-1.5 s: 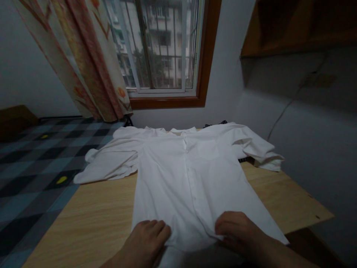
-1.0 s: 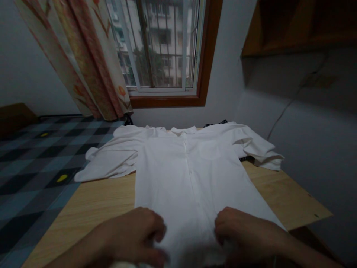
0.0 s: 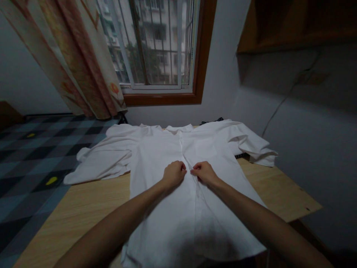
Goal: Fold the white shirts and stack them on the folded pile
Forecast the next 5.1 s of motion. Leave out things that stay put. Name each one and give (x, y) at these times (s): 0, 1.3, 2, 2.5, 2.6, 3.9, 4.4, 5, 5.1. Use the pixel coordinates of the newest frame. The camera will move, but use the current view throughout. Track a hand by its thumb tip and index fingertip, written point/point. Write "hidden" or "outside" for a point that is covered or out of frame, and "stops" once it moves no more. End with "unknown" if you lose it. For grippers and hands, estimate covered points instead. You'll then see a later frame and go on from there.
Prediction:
left hand: (185, 171)/(185, 170) (185, 171)/(185, 173) (186, 169)/(185, 172) (183, 171)/(185, 173) (183, 171)/(185, 174) (186, 231)/(173, 228) (193, 200)/(192, 201) stops
right hand: (193, 172)/(192, 173) (191, 169)/(188, 169) (189, 170)/(187, 171) (189, 170)/(187, 172) (189, 169)/(188, 171) (202, 199)/(200, 196) (203, 196)/(203, 196) (198, 196)/(197, 196) (198, 197)/(196, 197)

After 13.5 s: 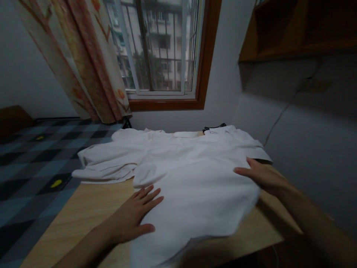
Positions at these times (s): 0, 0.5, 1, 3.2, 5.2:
white button-up shirt: (189, 182) (189, 180) (187, 172) (183, 173) (182, 173)
left hand: (152, 234)/(164, 201) (152, 187)/(153, 181) (139, 139)/(135, 141) (75, 121)/(78, 116) (148, 141)/(148, 131)

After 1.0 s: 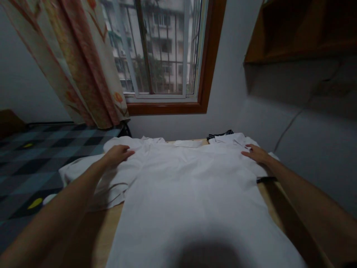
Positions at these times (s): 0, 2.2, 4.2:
white button-up shirt: (191, 191) (187, 196) (186, 199)
left hand: (134, 150)/(130, 152) (52, 133)/(57, 126) (144, 155)/(145, 142)
right hand: (242, 152)/(244, 148) (218, 187)/(215, 176) (217, 215)/(205, 205)

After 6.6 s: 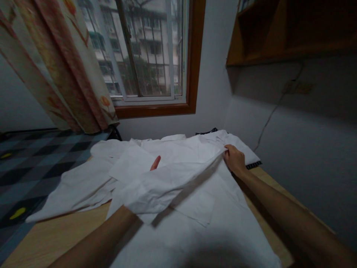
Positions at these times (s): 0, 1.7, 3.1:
white button-up shirt: (181, 192) (176, 192) (174, 187)
left hand: (163, 167)/(176, 169) (133, 224)/(143, 200) (164, 226)/(167, 194)
right hand: (227, 152)/(224, 149) (204, 146)/(202, 138) (195, 145)/(196, 136)

